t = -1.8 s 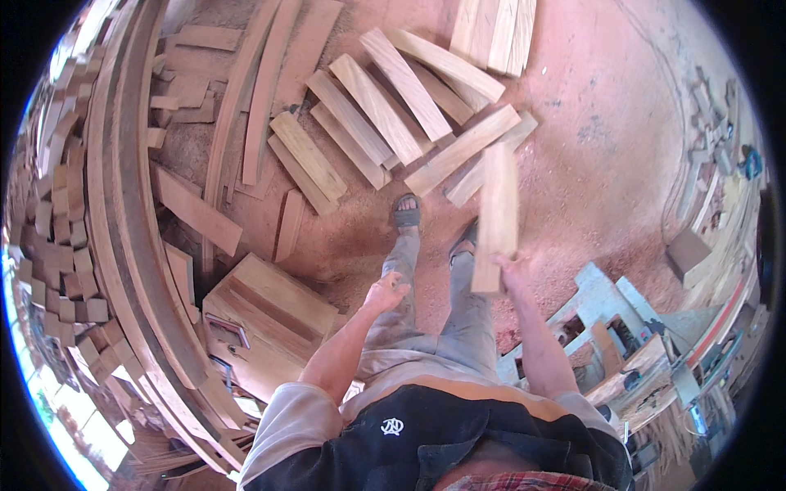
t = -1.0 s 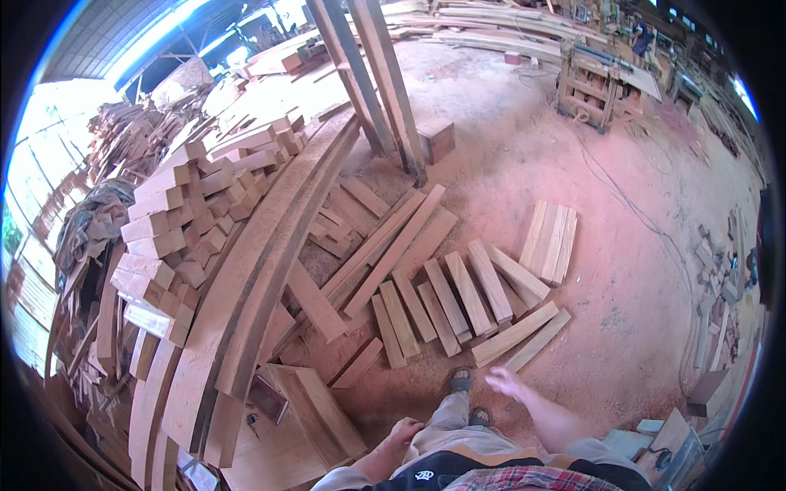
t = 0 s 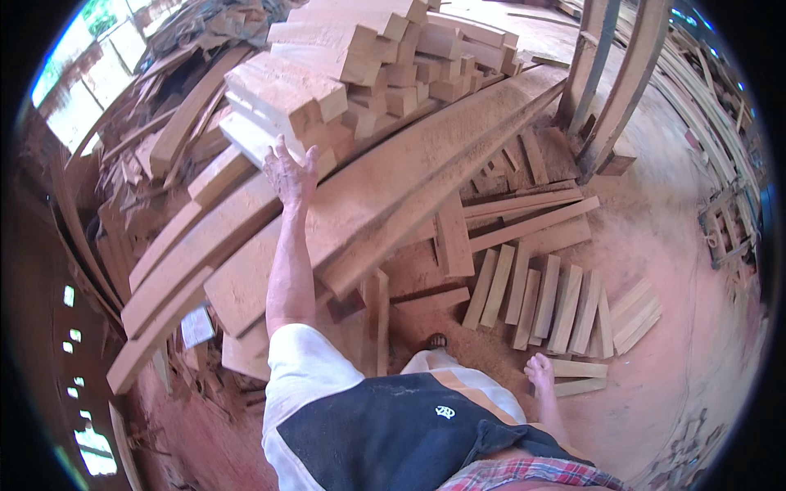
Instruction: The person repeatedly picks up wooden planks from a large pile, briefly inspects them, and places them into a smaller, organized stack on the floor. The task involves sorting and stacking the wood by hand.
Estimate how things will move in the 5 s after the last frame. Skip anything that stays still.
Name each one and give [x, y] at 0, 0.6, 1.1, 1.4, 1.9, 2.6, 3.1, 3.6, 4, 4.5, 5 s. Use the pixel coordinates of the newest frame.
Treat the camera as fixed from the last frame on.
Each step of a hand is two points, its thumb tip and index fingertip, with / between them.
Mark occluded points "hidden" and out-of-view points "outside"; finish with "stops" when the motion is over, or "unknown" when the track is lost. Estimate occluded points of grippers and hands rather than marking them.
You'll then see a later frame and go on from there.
squared wooden plank: [268, 99] [262, 99] [272, 123] [324, 231] [392, 286] [535, 370] [550, 294] [542, 279] stops
wooden plank with rough bark edge: [300, 82] [300, 82] [300, 82] [300, 82] [300, 82] [300, 82] [300, 82] [300, 82] [298, 78] [281, 119] [341, 227]
left hand: [316, 151]/[280, 136] [295, 116]/[272, 99] [286, 152]/[263, 146] [353, 297]/[358, 271] [432, 332]/[428, 311] [484, 358]/[478, 354] [449, 384]/[443, 375] [355, 197]/[332, 177] [354, 95]/[320, 75] [264, 148]/[268, 141] [342, 318]/[358, 274]
right hand: [531, 359]/[535, 356] [520, 361]/[523, 360] [516, 329]/[513, 329] [456, 264]/[446, 259] [448, 337]/[443, 293] [552, 382]/[556, 370] [553, 317]/[569, 312] [517, 389]/[522, 386] [515, 373]/[521, 370] [501, 359]/[502, 359] [387, 243]/[380, 230]

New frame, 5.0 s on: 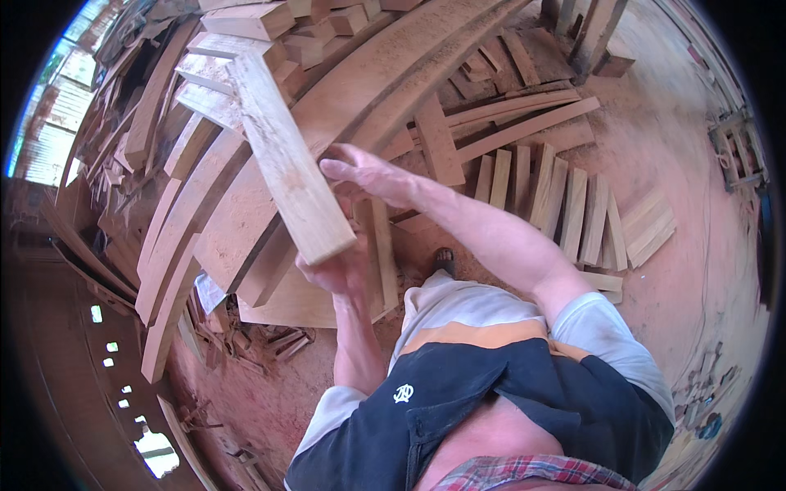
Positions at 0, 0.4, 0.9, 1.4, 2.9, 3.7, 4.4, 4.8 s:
wooden plank with rough bark edge: [289, 160] [462, 200] [599, 212] [615, 257] [569, 274] [573, 285] [568, 208] [568, 208]
left hand: [301, 251]/[313, 202] [419, 272]/[447, 254] [597, 231]/[580, 187] [584, 303]/[590, 245] [565, 293]/[555, 281] [449, 292]/[444, 291] [449, 308]/[442, 310] [502, 464]/[566, 449]
right hand: [328, 165]/[333, 153] [450, 214]/[449, 191] [562, 284]/[594, 235] [561, 293]/[599, 282] [552, 331]/[586, 305] [566, 292]/[595, 281] [543, 354]/[528, 347] unknown

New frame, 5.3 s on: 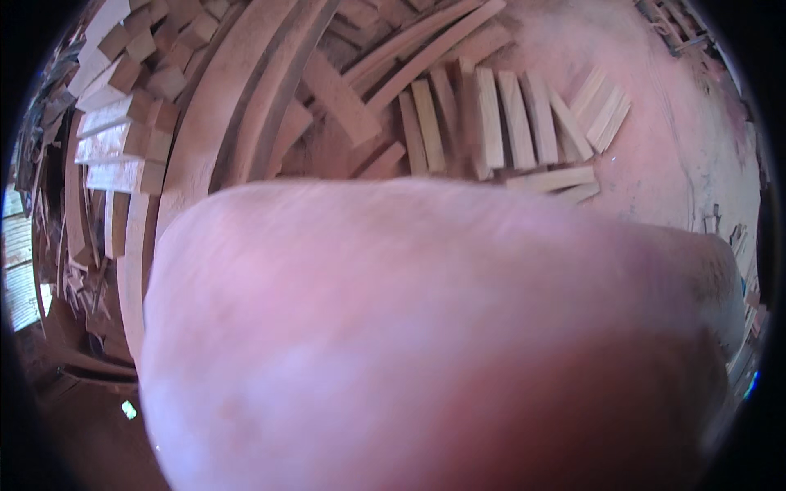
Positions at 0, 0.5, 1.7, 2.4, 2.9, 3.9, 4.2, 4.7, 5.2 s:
left hand: outside [385, 319]/[396, 274] [386, 318]/[404, 260] unknown

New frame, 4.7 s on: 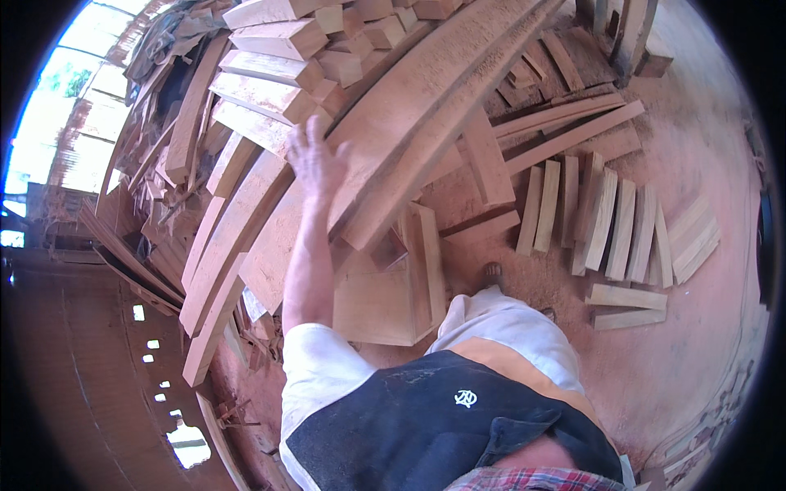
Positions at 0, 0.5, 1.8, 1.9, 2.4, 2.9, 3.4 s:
thick pale wooden plank: [260, 96] [258, 94] [591, 298] [602, 324] [610, 401] [656, 350] [617, 344]
left hand: [352, 142]/[317, 116] [307, 84]/[264, 99] [511, 312]/[509, 298] [500, 308]/[497, 296] [489, 295]/[486, 286] [501, 302]/[499, 291] [468, 263]/[458, 248]

